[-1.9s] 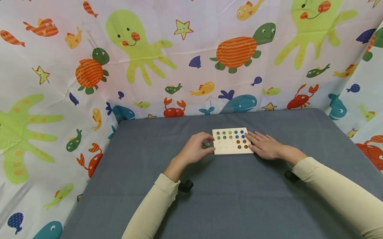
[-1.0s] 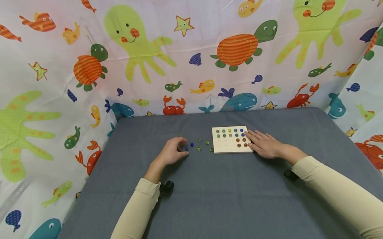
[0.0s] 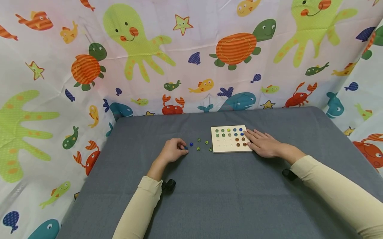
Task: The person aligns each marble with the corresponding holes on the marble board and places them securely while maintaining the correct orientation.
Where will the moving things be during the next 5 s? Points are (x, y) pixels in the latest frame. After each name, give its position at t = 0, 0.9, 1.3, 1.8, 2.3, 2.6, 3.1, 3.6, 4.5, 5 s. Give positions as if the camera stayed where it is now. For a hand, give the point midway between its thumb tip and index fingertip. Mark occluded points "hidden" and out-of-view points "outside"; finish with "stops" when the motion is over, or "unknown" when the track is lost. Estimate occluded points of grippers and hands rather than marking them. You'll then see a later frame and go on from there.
light blue marble: (186, 148) (189, 146) (194, 145) (203, 142) (212, 140) (215, 140) (222, 139) (227, 140) (232, 140) (231, 139)
left hand: (189, 149) (192, 147) (197, 146) (206, 143) (214, 142) (217, 141) (223, 140) (228, 141) (232, 139) (232, 138)

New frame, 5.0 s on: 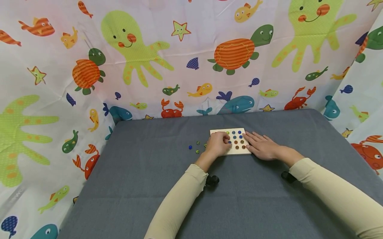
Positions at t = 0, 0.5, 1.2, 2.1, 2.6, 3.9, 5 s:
dark blue marble: (190, 147) (190, 147) hidden (190, 148) (190, 147) (191, 146) (207, 144)
left hand: (231, 141) (226, 141) (200, 149) (194, 147) (194, 147) (195, 147) (210, 146)

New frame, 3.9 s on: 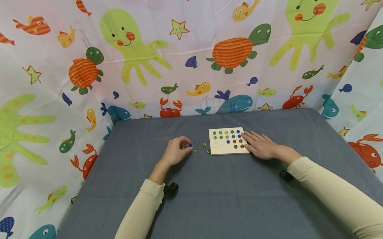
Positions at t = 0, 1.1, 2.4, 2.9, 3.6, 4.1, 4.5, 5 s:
dark blue marble: (190, 145) (206, 143) (222, 146) (226, 146) (229, 147) stops
left hand: (194, 146) (209, 144) (224, 147) (228, 146) (230, 147) (230, 147) (221, 147) (199, 142)

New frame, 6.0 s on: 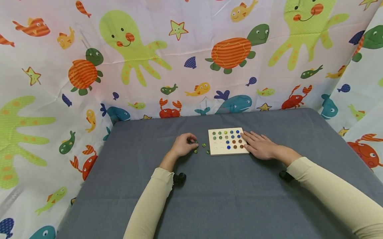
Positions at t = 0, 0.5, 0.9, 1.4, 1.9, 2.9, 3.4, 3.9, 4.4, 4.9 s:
green marble: (196, 142) (196, 142) (196, 142) (194, 142) (195, 141) (205, 139) (213, 139) (219, 141) stops
left hand: (199, 142) (199, 143) (199, 143) (197, 143) (198, 142) (209, 139) (215, 140) (221, 141) stops

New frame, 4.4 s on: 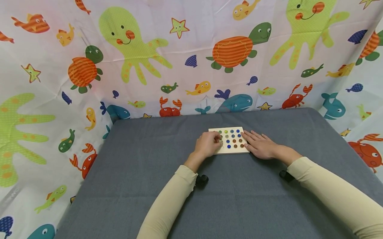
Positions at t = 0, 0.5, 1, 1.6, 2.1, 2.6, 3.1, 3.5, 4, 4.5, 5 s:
green marble: (196, 150) (196, 150) (196, 150) (196, 150) (196, 150) (196, 150) (196, 150) (197, 149) (199, 148) (203, 146) (206, 146)
left hand: (223, 141) (224, 140) (218, 138) (202, 141) (199, 148) (199, 151) (198, 151) (199, 150) (201, 148) (205, 147) (209, 146)

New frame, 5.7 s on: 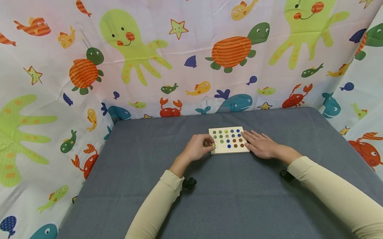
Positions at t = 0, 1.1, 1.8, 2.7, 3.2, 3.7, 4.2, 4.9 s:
green marble: (213, 145) (222, 146) stops
left hand: (216, 146) (224, 145) (217, 144) (204, 142) (208, 143) (207, 144) (207, 144) (211, 141)

